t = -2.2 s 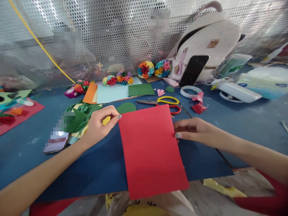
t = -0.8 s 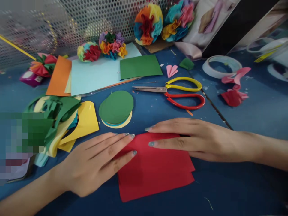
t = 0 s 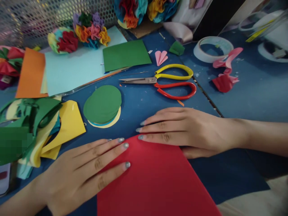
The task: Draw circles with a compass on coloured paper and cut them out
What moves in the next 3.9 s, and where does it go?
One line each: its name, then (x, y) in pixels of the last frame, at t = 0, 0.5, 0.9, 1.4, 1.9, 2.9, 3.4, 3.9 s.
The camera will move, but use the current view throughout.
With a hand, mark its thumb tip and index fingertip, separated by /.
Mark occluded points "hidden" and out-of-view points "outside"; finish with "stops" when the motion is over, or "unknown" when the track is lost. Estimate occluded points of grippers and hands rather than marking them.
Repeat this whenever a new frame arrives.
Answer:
red paper sheet: (153, 179) (143, 171) (147, 173) (141, 174) (144, 171) (144, 173) (143, 173) (142, 170)
right hand: (169, 151)/(142, 142) (164, 125)/(145, 133) (167, 152)/(140, 154) (167, 164)/(140, 158) (181, 195)/(138, 159) (184, 210)/(138, 162) (181, 203)/(138, 159) (179, 203)/(136, 157)

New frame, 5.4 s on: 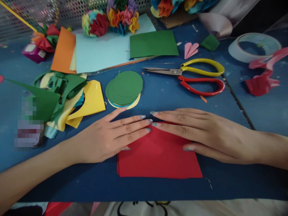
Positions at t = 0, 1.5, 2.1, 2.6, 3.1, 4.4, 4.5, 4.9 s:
red paper sheet: (158, 152) (173, 121) (171, 121) hidden (158, 199) (150, 118) (149, 117) (149, 115)
left hand: (129, 140)/(147, 131) (127, 121)/(136, 121) (135, 135)/(146, 112) unknown
right hand: (180, 146)/(156, 124) (197, 110)/(175, 108) (202, 126)/(182, 91) unknown

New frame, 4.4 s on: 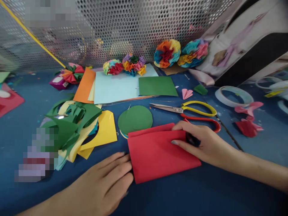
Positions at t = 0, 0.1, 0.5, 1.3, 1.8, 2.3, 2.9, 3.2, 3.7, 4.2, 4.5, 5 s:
red paper sheet: (161, 153) (161, 152) (160, 149) (160, 150) (160, 150) (161, 150) (160, 150) (160, 149) (160, 150) (156, 150) stops
right hand: (173, 138)/(172, 136) (172, 136)/(172, 135) (171, 134)/(171, 132) (173, 132)/(164, 128) (174, 133)/(164, 127) (174, 131)/(163, 125) (174, 130)/(164, 125) (174, 130)/(164, 125) (183, 139)/(169, 130) (177, 193)/(150, 147) (176, 195)/(150, 148) (174, 192)/(149, 148)

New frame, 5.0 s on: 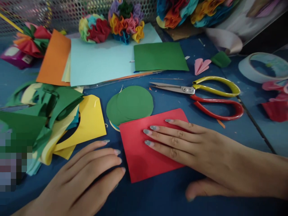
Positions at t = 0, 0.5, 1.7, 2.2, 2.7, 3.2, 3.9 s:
red paper sheet: (157, 145) (156, 145) (157, 143) (156, 143) (155, 142) (156, 139) (177, 146)
left hand: (107, 185)/(126, 173) (104, 187)/(130, 183) (133, 211)/(143, 179) (137, 213)/(155, 183) (140, 208)/(148, 176) (154, 215)/(154, 178) (170, 202)/(189, 163)
right hand: (179, 197)/(147, 144) (180, 198)/(150, 146) (175, 191)/(148, 146) (178, 192)/(150, 147) (178, 192)/(150, 146) (179, 193)/(151, 145) (241, 125)/(190, 118)

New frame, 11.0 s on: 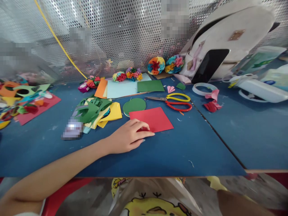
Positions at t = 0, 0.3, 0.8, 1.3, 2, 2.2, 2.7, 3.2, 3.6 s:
white and blue drawing compass: hidden hidden hidden hidden hidden hidden hidden (131, 99) (133, 116)
left hand: (144, 138)/(154, 134) (147, 138)/(155, 133) (145, 137)/(142, 131) (143, 137)/(145, 137) (146, 140)/(145, 141) (148, 146)/(145, 147) (140, 130)/(140, 140) (132, 119)/(128, 116) (139, 125)/(142, 125)

